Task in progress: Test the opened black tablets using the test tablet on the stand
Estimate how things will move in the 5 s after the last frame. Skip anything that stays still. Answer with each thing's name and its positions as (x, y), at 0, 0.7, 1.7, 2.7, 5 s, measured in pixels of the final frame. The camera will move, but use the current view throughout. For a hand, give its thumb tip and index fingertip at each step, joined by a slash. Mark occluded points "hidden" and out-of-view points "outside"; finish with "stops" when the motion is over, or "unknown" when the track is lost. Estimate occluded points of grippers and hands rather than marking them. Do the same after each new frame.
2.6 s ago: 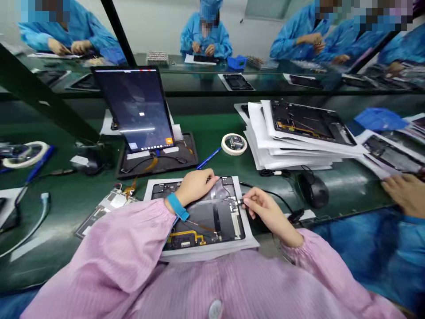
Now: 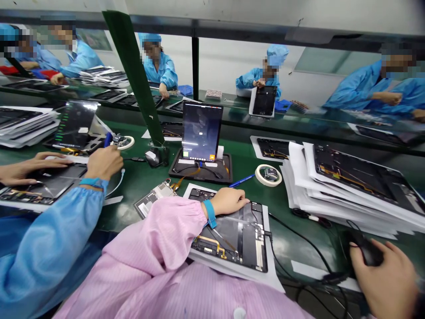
opened black tablet on white sheet: (229, 230) (223, 226) (221, 226) (223, 227) (228, 231)
black cable with USB adapter: (272, 244) (269, 234) (284, 236) (266, 240) (268, 234)
right hand: (353, 245)/(367, 236) (269, 232)/(269, 237) (291, 231)/(286, 230) (263, 237)/(264, 218) (311, 239)/(311, 222)

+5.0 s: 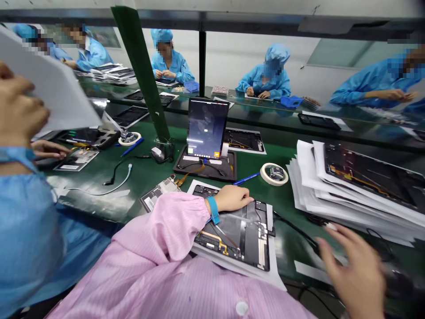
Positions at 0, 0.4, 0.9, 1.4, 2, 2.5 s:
opened black tablet on white sheet: (231, 228) (230, 227) (221, 223) stops
blue pen: (246, 179) (246, 179) (251, 179) (300, 224) (290, 228) (279, 213)
orange flex ribbon cable: (181, 181) (181, 181) (181, 181) (181, 181) (207, 209) (207, 209)
left hand: (254, 199)/(245, 201) (253, 200)/(245, 202) (190, 151)/(189, 142) (207, 171)/(203, 169) (209, 208)/(206, 209) (205, 206)/(205, 210)
right hand: (317, 240)/(318, 223) (278, 235)/(275, 234) (257, 179)/(257, 179) (275, 213)/(277, 214) (267, 217)/(270, 221) (263, 200)/(261, 198)

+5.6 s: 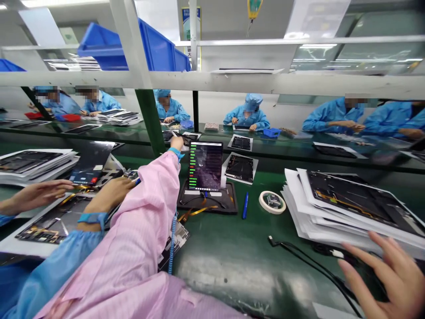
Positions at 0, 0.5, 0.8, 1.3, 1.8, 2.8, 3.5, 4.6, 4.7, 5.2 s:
opened black tablet on white sheet: hidden (226, 128) (275, 158) (281, 271) (235, 269) stops
orange flex ribbon cable: (196, 212) (196, 212) (196, 212) (197, 212) (210, 220) (215, 248) (216, 249) (206, 241) (210, 243) (186, 220)

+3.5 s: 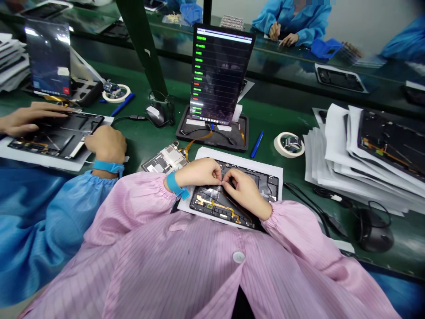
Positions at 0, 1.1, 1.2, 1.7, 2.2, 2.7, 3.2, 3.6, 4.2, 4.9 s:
black charging cable: (297, 191) (297, 191) (297, 191) (297, 191) (293, 191) (294, 202) (286, 207) (286, 204) (282, 205) (286, 207)
orange flex ribbon cable: (221, 182) (212, 174) (215, 176) (191, 152) stops
left hand: (219, 182)/(219, 183) (231, 118)/(230, 100) (242, 122)/(242, 101) (233, 117)/(231, 98) (260, 170)/(254, 169) (266, 174)/(257, 176) (265, 175)/(256, 177) (267, 171)/(259, 174) (266, 173)/(256, 175) (266, 173)/(255, 175)
right hand: (225, 184)/(225, 183) (226, 178)/(225, 180) (226, 178)/(225, 179) (254, 188)/(250, 183) (291, 190)/(291, 188) (299, 206)/(293, 205) (289, 207)/(285, 207) (287, 206)/(282, 204) (282, 207)/(274, 204) (291, 209)/(282, 203)

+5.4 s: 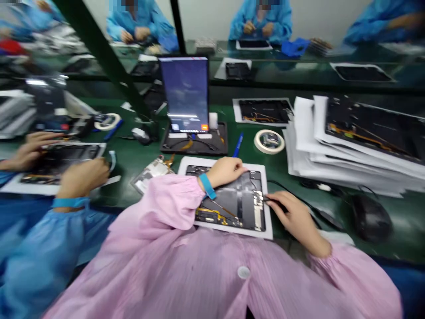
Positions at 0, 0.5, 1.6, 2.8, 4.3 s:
black charging cable: (269, 198) (268, 196) (269, 196) (267, 193) (316, 220)
left hand: (247, 166)/(240, 171) (165, 125)/(169, 123) (175, 106)/(172, 105) (248, 171)/(237, 171) (246, 172)/(236, 175)

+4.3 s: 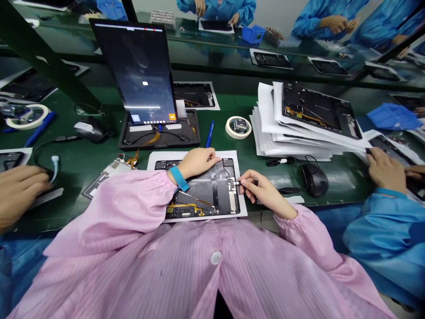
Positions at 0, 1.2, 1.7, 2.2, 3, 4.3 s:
right hand: (240, 181)/(241, 183) (318, 174)/(324, 167) unknown

